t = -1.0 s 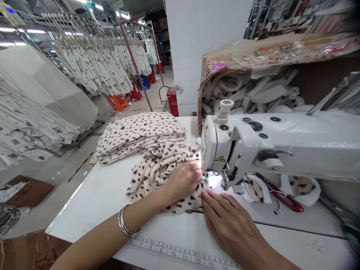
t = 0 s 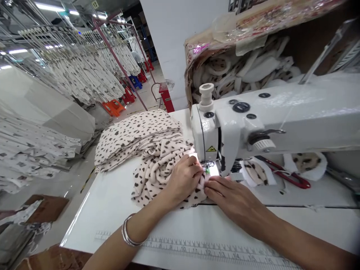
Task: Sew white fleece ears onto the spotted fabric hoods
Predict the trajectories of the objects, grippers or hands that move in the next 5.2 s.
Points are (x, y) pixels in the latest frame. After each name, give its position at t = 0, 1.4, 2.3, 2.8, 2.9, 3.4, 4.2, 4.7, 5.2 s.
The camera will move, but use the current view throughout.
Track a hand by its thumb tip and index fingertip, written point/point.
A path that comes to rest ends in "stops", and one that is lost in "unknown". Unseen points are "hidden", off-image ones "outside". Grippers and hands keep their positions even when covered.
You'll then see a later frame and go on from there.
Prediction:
spotted fabric hood: (162, 171) (160, 174) (160, 232) (164, 234) (165, 234) (157, 227) (153, 232) (170, 221) (177, 215)
left hand: (201, 167)/(202, 176) (197, 165)/(199, 167) (179, 193)/(182, 190) (174, 194)/(179, 202) (175, 193)/(179, 202) (162, 182)/(174, 179) (181, 189)/(192, 182) (189, 178)/(198, 168) unknown
right hand: (216, 190)/(204, 192) (215, 197)/(203, 198) (197, 208)/(200, 197) (211, 214)/(201, 215) (209, 216)/(194, 208) (206, 204)/(198, 196) (171, 266)/(164, 258) (221, 260)/(205, 248) (231, 253)/(212, 244)

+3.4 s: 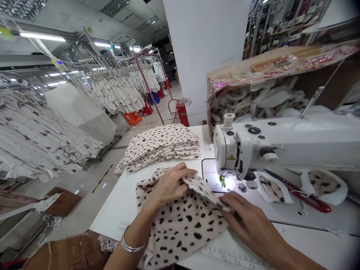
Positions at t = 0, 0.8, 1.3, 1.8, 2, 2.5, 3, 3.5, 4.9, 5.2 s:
spotted fabric hood: (180, 219) (175, 225) (190, 218) (197, 212) (197, 214) (190, 217) (190, 208) (186, 213) (188, 199) (188, 200)
white fleece ear with spotted center: (273, 187) (273, 187) (273, 187) (273, 187) (273, 187) (273, 187) (273, 186) (231, 199) (220, 202) (222, 202)
left hand: (185, 183)/(195, 182) (200, 192)/(210, 188) (207, 185)/(215, 178) unknown
right hand: (224, 208)/(215, 201) (190, 258)/(183, 250) (237, 260)/(221, 247) (247, 253)/(229, 243) (246, 266)/(230, 257) (242, 268)/(225, 258) (284, 207)/(282, 201) (243, 198)/(244, 201) (229, 235)/(232, 243) (230, 237)/(232, 244)

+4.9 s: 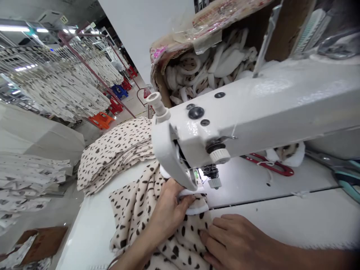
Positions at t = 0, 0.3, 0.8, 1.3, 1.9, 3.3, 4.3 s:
spotted fabric hood: (155, 218) (155, 220) (154, 221) (156, 217) (150, 218) (151, 219) (153, 227)
left hand: (192, 193)/(193, 196) (194, 191)/(194, 193) (193, 191)/(194, 196) (192, 193)/(193, 196) (191, 189)/(189, 197) (195, 206)/(202, 201) (202, 212)/(205, 208)
right hand: (206, 246)/(211, 253) (208, 245)/(212, 253) (207, 244)/(210, 250) (209, 203)/(202, 200) (210, 209)/(196, 202) (208, 207)/(196, 202) (202, 187)/(199, 188)

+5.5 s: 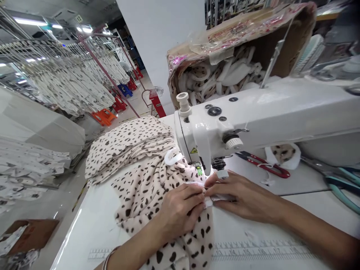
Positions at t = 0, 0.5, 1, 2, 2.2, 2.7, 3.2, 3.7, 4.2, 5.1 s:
right hand: (215, 199)/(205, 195) (211, 196)/(205, 190) (208, 191)/(207, 196) (210, 190)/(210, 197) (210, 190)/(210, 196) (209, 194)/(212, 201) (208, 194)/(210, 200) (221, 253)/(205, 245) (214, 178)/(206, 184) (217, 178)/(205, 186)

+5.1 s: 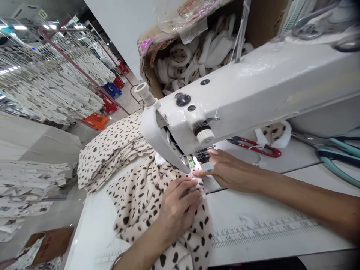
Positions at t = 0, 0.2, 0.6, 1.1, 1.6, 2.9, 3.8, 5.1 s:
spotted fabric hood: (156, 204) (155, 206) (151, 207) (148, 211) (145, 209) (146, 201) (149, 194) (148, 197)
white fleece ear with spotted center: (198, 184) (198, 186) (197, 189) (196, 197) (194, 192) (190, 182) (185, 170) (184, 171)
left hand: (198, 195)/(204, 195) (199, 195)/(203, 188) (199, 197)/(203, 193) (193, 200)/(201, 197) (192, 201)/(201, 196) (191, 189)/(196, 182) (186, 178)/(193, 177) (184, 177)/(191, 179)
right hand: (209, 169)/(197, 178) (208, 170)/(194, 178) (217, 197)/(207, 198) (206, 220)/(201, 224) (202, 219)/(194, 219) (203, 195)/(195, 195) (205, 189)/(194, 186) (204, 190)/(192, 186)

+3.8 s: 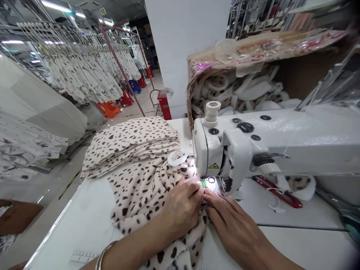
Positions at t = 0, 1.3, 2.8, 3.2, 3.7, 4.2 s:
red thread snips: (280, 194) (280, 194) (280, 194) (261, 194) (238, 194) (217, 194)
left hand: (200, 196)/(206, 197) (199, 194)/(203, 198) (201, 191)/(207, 189) (201, 192)/(204, 198) (198, 193)/(207, 191) (202, 194)/(208, 192)
right hand: (218, 214)/(204, 206) (216, 215)/(202, 206) (218, 213)/(206, 207) (268, 185)/(259, 176) (237, 194)/(230, 188) (224, 189)/(233, 204)

